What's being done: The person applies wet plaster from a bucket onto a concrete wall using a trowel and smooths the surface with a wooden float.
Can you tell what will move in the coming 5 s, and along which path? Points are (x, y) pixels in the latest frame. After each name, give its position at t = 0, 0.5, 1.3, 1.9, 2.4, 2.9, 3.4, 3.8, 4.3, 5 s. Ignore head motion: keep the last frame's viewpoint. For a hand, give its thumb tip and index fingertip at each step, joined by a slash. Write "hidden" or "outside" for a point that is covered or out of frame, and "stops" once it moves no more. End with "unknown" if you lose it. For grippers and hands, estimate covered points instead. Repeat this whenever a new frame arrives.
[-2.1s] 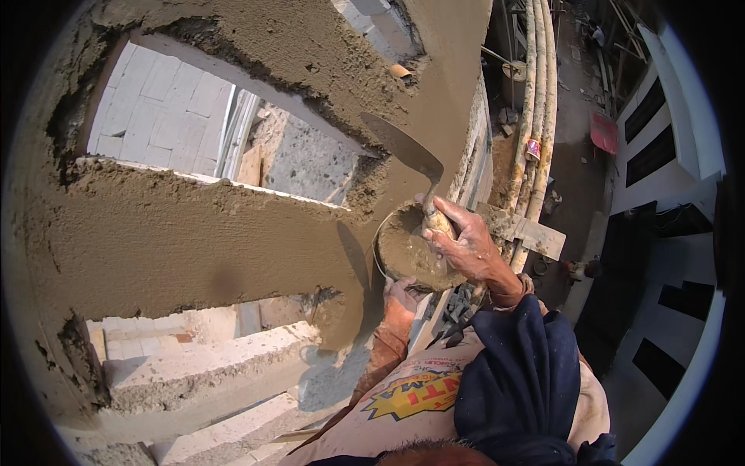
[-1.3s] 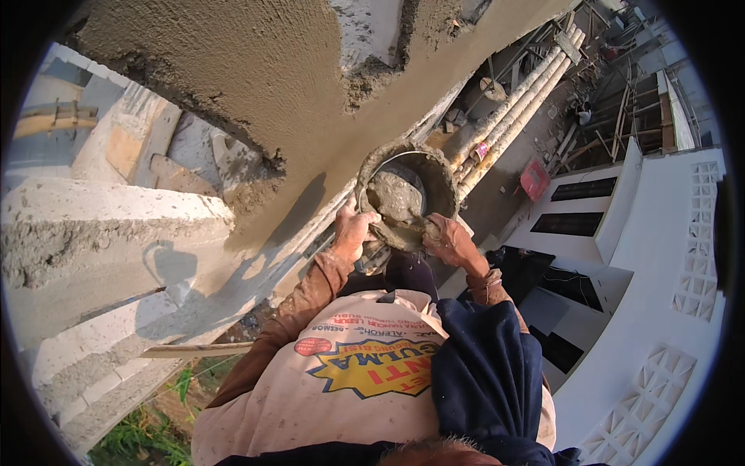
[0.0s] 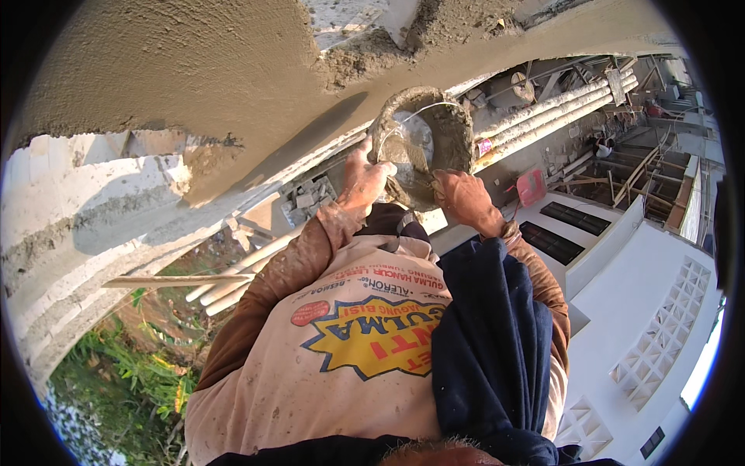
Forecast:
round plaster bucket: (423, 146) (425, 135) (440, 145) (435, 142) (402, 148) (367, 165) (349, 168) (322, 139) (361, 175) (331, 152)
wooden-handled metal trowel: (428, 172) (532, 193) (456, 162) (554, 115) (468, 153) (364, 204) (495, 171) (578, 9) (373, 198) (472, 178)
left hand: (390, 170)/(365, 141) (381, 159)/(379, 137) (405, 160)/(386, 122) (392, 163)/(388, 136) (365, 166)/(361, 136) (323, 189)/(326, 160) (308, 189)/(311, 164) (302, 182)/(303, 160) (318, 194)/(321, 161) (310, 183)/(310, 160)
right hand: (443, 194)/(442, 179) (584, 203)/(562, 168) (471, 185)/(470, 179) (597, 120)/(585, 100) (494, 195)/(495, 155) (370, 227)/(369, 229) (479, 217)/(473, 170) outside/(561, 29) (367, 215)/(375, 207) (435, 248)/(444, 174)

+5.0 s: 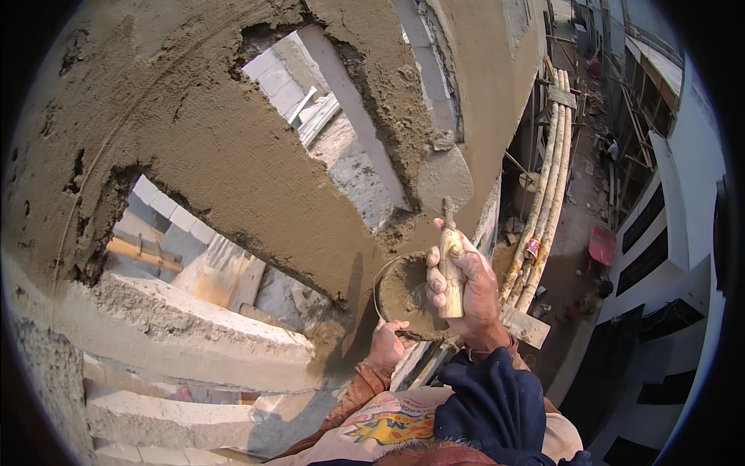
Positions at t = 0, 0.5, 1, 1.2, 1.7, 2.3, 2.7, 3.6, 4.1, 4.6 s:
round plaster bucket: (412, 296) (414, 311) (442, 309) (442, 308) (433, 299) (398, 297) (418, 312) (428, 301) (407, 291) (436, 306)
wooden-handled metal trowel: (447, 212) (401, 210) (452, 328) (458, 326) (451, 327) (508, 89) (434, 245) (445, 278) outside (471, 300)
left hand: (408, 322)/(402, 310) (404, 335)/(398, 324) (417, 336)/(410, 317) (419, 335)/(413, 316) (414, 328)/(409, 315) (404, 337)/(400, 320) (400, 336)/(393, 324) (410, 324)/(404, 309) (411, 331)/(406, 315) (412, 332)/(404, 313)
right hand: (458, 251)/(443, 225) (405, 245)/(417, 209) (460, 339)/(465, 330) (462, 339)/(462, 328) (467, 336)/(452, 338) (452, 95)/(487, 80) (428, 284)/(434, 260) (467, 293)/(449, 285) (430, 9)/(467, 2) (481, 320)/(474, 310)

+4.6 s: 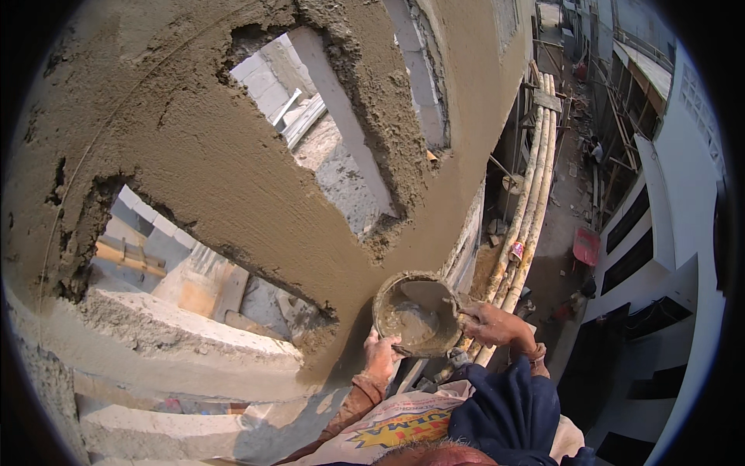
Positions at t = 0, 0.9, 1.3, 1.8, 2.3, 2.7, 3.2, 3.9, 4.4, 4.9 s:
round plaster bucket: (418, 313) (399, 326) (372, 322) (394, 331) (424, 328) (428, 327) (429, 326) (371, 326) (379, 333) (396, 338)
wooden-handled metal trowel: (453, 306) (412, 277) (491, 122) (406, 293) (439, 350) (447, 341) (432, 350) (440, 201) (209, 232) (352, 134)
left hand: (395, 340)/(386, 322) (382, 352)/(379, 335) (377, 357)/(374, 346) (376, 356)/(369, 336) (400, 355)/(388, 335) (409, 353)/(395, 333) (404, 353)/(397, 332) (376, 362)/(368, 347) (359, 369)/(352, 354) (375, 363)/(369, 351)
right hand: (464, 326)/(456, 316) (436, 306)/(414, 287) (386, 147)/(439, 120) (412, 335)/(411, 311) (443, 360)/(447, 357) (450, 346)/(456, 346) (443, 353)/(441, 364) (412, 228)/(430, 191) (202, 305)/(216, 246) (365, 172)/(371, 151)

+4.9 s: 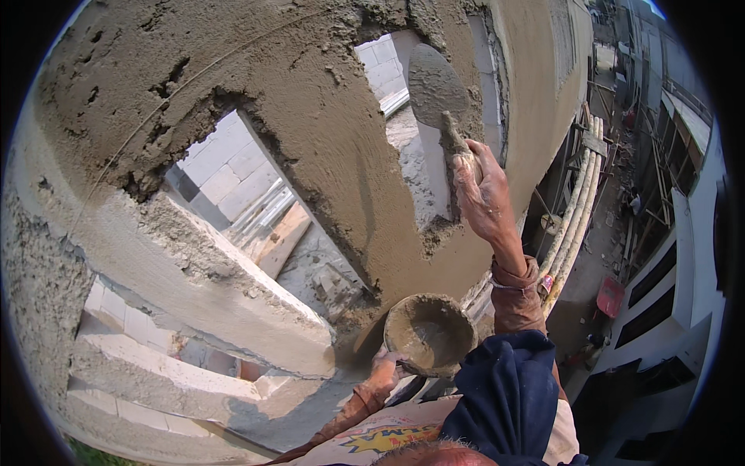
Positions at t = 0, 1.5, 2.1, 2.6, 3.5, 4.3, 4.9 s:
round plaster bucket: (430, 334) (446, 313) (452, 324) (454, 322) (435, 315) (456, 329) (416, 318)
wooden-handled metal trowel: (451, 126) (393, 42) (475, 340) (462, 348) (332, 143) (448, 357) (501, 167)
left hand: (404, 355)/(400, 343) (429, 343)/(423, 331) (433, 344)/(424, 326) (430, 343)/(422, 330) (393, 350)/(391, 337) (426, 350)/(421, 330) (414, 343)/(409, 326)
right hand: (457, 158)/(461, 144) (400, 47)/(394, 67) (484, 352)/(486, 346) (470, 353)/(461, 357) (315, 204)/(337, 159) (455, 361)/(453, 367) (475, 196)/(486, 170)

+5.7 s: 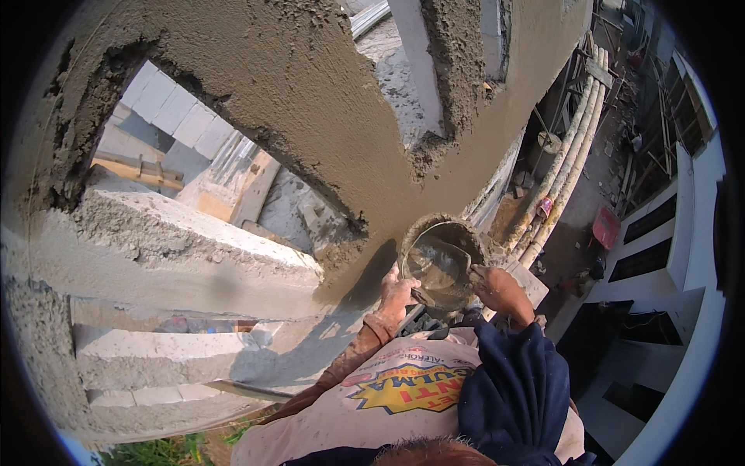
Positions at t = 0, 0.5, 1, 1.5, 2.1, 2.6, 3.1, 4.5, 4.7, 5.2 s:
round plaster bucket: (442, 261) (459, 257) (438, 255) (443, 255) (439, 256) (409, 264) (425, 274) (446, 248) (453, 251) (456, 246)
wooden-handled metal trowel: (468, 268) (466, 283) (458, 280) (471, 258) (467, 198) (552, 115) (439, 168) (452, 279) (475, 253) (456, 270)
left hand: (416, 283)/(410, 260) (428, 281)/(425, 253) (411, 278)/(404, 261) (417, 279)/(412, 263) (419, 279)/(414, 267) (410, 292)/(402, 278) (402, 296)/(401, 286) (422, 275)/(414, 251) (429, 275)/(419, 252) (429, 265)/(424, 243)
right hand: (477, 287)/(478, 278) (464, 298)/(465, 296) (467, 296)/(464, 307) (488, 272)/(473, 277) (495, 224)/(468, 214) (498, 117)/(525, 107) (440, 195)/(434, 182) (466, 287)/(468, 285) (475, 270)/(478, 268) (463, 281)/(461, 289)

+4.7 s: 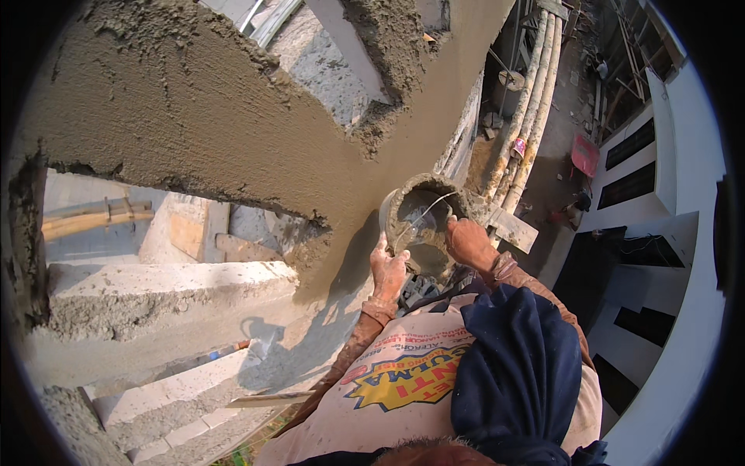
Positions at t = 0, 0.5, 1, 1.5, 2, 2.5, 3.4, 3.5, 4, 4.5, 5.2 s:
round plaster bucket: (424, 221) (427, 215) (421, 209) (387, 190) (431, 202) (443, 197) (414, 193) (408, 192) (411, 189) (436, 189) (449, 193)
wooden-handled metal trowel: (448, 219) (431, 240) (472, 104) hidden (461, 197) (457, 221) hidden hidden (435, 21) (453, 218) (457, 219)
left hand: (404, 253)/(390, 230) (402, 241)/(392, 219) (395, 238)/(389, 228) (396, 234)/(387, 220) (409, 229)/(395, 206) (420, 231)/(411, 200) (396, 224)/(388, 209) (393, 227)/(385, 212) (393, 225)/(377, 206) (416, 219)/(403, 196) (426, 227)/(419, 201)
right hand: (451, 237)/(454, 234) (441, 251)/(441, 258) (495, 136)/(467, 120) unknown

